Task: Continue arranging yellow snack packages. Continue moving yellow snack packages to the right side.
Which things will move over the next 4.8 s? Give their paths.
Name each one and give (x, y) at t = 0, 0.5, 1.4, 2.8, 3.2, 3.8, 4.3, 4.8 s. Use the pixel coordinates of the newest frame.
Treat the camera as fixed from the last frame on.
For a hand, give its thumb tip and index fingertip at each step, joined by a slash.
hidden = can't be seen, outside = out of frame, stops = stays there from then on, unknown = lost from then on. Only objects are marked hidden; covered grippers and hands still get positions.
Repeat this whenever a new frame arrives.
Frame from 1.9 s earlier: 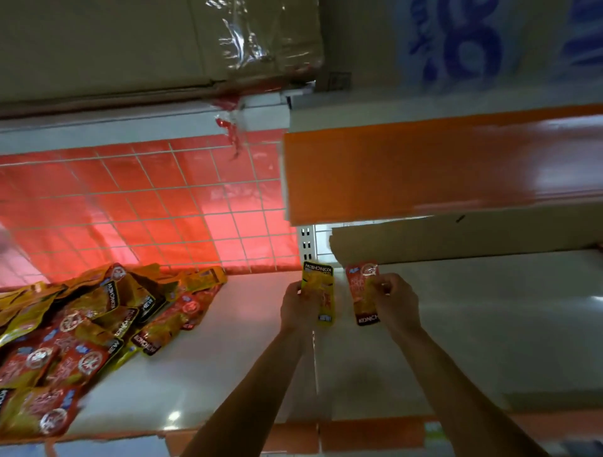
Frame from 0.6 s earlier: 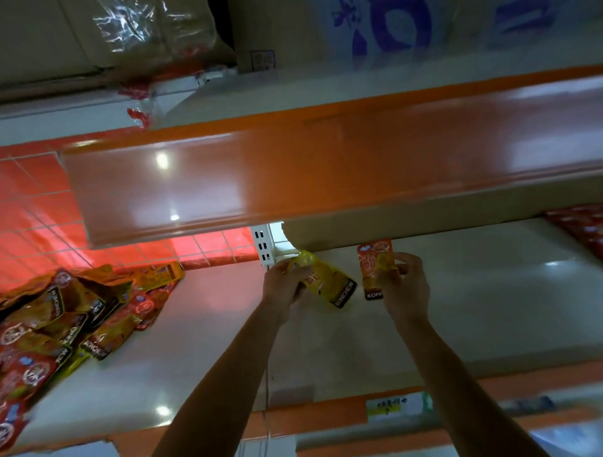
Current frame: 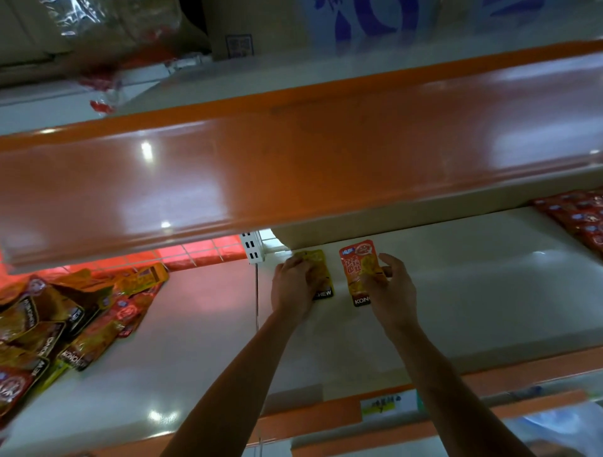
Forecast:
red and yellow snack packet: (362, 272) (371, 280) (513, 247) outside outside stops
left hand: (322, 273)/(315, 263) (321, 267)/(316, 251) (519, 253)/(511, 233) outside/(598, 248) (495, 260)/(485, 252) (268, 312)/(255, 293) (122, 347)/(108, 328) (119, 332)/(100, 318)
right hand: (367, 270)/(381, 253) (374, 279)/(387, 263) (535, 249)/(526, 237) outside (523, 271)/(506, 252) (292, 327)/(280, 305) (159, 345)/(152, 325) (128, 327)/(125, 307)

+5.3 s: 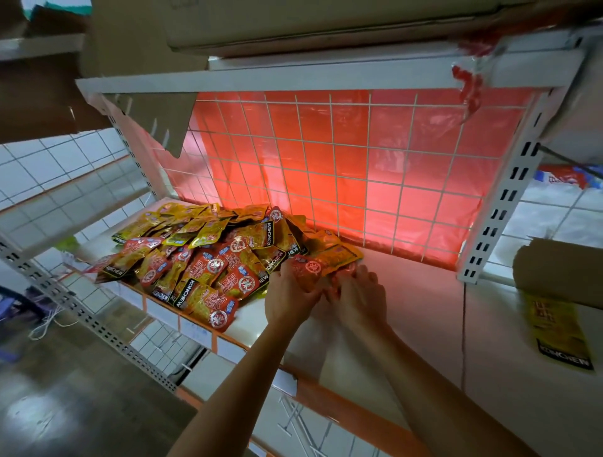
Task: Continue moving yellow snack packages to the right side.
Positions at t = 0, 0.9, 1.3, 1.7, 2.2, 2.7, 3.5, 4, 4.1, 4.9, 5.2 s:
red and yellow snack packet: (305, 272) (433, 317) (578, 362) outside outside hidden hidden hidden hidden hidden hidden
red and yellow snack packet: (343, 276) (494, 344) outside outside outside hidden hidden hidden hidden outside outside
orange snack packet: (335, 257) (357, 265) stops
left hand: (325, 287)/(296, 260) (435, 303)/(417, 295) (572, 353)/(556, 342) outside outside outside unknown
right hand: (328, 284)/(339, 278) (497, 339)/(487, 329) outside outside outside unknown

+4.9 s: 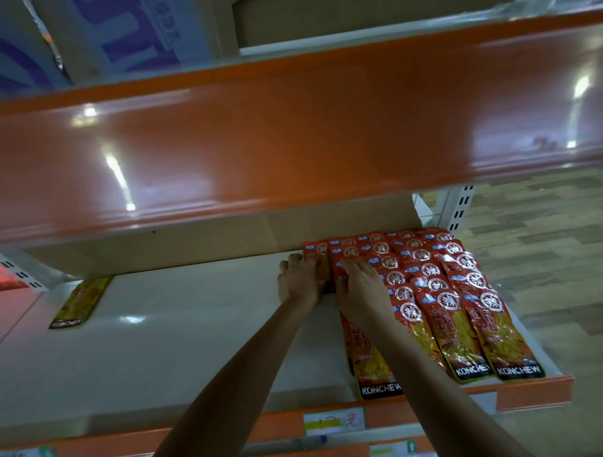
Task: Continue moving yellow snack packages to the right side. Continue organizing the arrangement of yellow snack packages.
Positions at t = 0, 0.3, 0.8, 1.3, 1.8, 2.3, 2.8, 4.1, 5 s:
red and yellow snack packet: hidden hidden hidden hidden hidden hidden outside outside (95, 428)
left hand: (330, 276)/(316, 258) (321, 273)/(306, 253) (195, 307)/(187, 285) outside outside outside outside outside (103, 417)/(107, 421)
right hand: (341, 276)/(341, 257) (332, 277)/(332, 257) (200, 318)/(203, 289) outside outside outside outside outside (135, 452)/(145, 436)

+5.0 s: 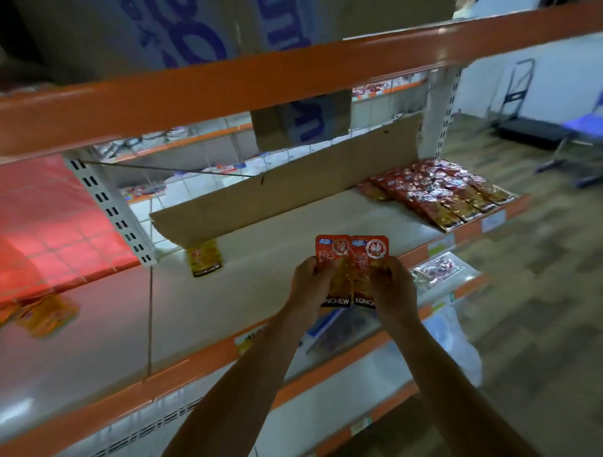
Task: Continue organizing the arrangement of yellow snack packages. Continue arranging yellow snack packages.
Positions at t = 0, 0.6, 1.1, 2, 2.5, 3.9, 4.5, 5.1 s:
red and yellow snack packet: (334, 270) (378, 214) (378, 197) (382, 193) hidden hidden hidden hidden
red and yellow snack packet: (368, 270) (410, 216) (420, 178) (408, 177) (383, 191) stops
left hand: (340, 259)/(340, 263) (370, 210)/(372, 212) (376, 196)/(370, 197) (370, 182)/(359, 183) (376, 187)/(366, 185) (339, 211)/(326, 207) (193, 309)/(173, 302) (10, 383)/outside
right hand: (376, 262)/(370, 260) (414, 210)/(414, 209) (422, 174)/(422, 173) (410, 172)/(411, 162) (400, 179)/(396, 168) (350, 212)/(342, 201) (211, 314)/(198, 294) (46, 374)/(34, 353)

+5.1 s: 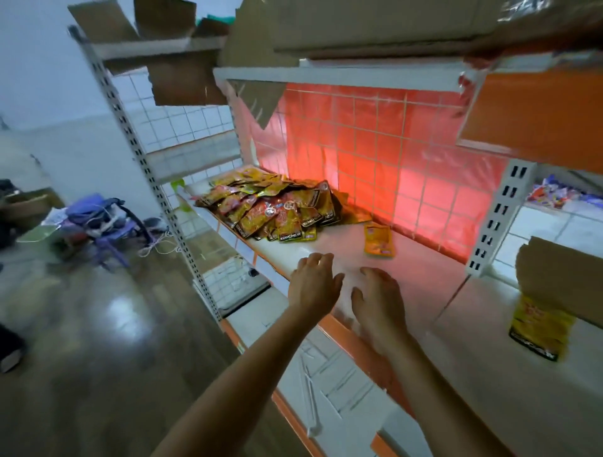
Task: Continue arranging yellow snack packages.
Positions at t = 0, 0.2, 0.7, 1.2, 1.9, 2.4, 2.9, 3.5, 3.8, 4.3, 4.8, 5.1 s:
red and yellow snack packet: (258, 216) (258, 216) (258, 216) (248, 202) (327, 222) (465, 314) outside outside outside outside outside hidden
red and yellow snack packet: (288, 221) (288, 221) (288, 221) (287, 217) (352, 239) (501, 345) outside hidden hidden hidden hidden hidden
left hand: (342, 272)/(330, 253) (317, 254)/(304, 240) (257, 224)/(255, 214) (263, 221)/(256, 204) (334, 216)/(332, 215) (462, 305)/(468, 291) outside outside outside outside outside unknown
right hand: (356, 287)/(361, 266) (335, 264)/(338, 248) (295, 231)/(302, 222) (279, 225)/(299, 215) (347, 240)/(364, 236) (507, 344)/(508, 345) outside unknown

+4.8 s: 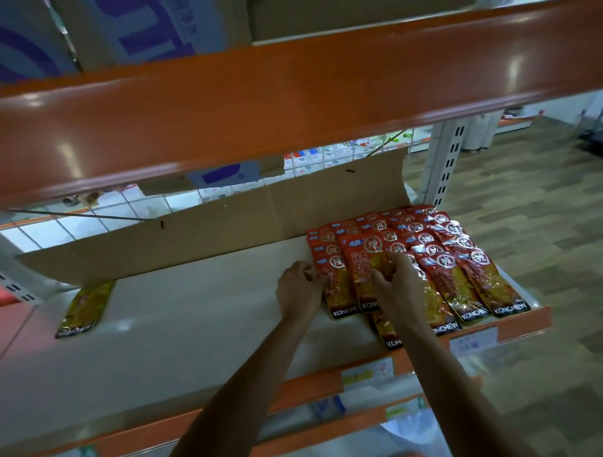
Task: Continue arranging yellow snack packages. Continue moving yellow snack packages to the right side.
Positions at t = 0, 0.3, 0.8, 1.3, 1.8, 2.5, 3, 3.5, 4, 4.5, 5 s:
red and yellow snack packet: (367, 270) (344, 276) (338, 298) (342, 300) (330, 270) hidden hidden hidden hidden hidden hidden
left hand: (323, 270)/(311, 267) (347, 266)/(334, 252) (336, 288)/(318, 275) (342, 286)/(323, 277) (297, 285)/(283, 269) (34, 373)/(30, 352) outside outside outside outside outside
right hand: (371, 268)/(380, 250) (352, 273)/(360, 253) (359, 281)/(362, 263) (352, 281)/(361, 264) (318, 294)/(317, 270) (57, 391)/(59, 353) outside outside outside outside outside

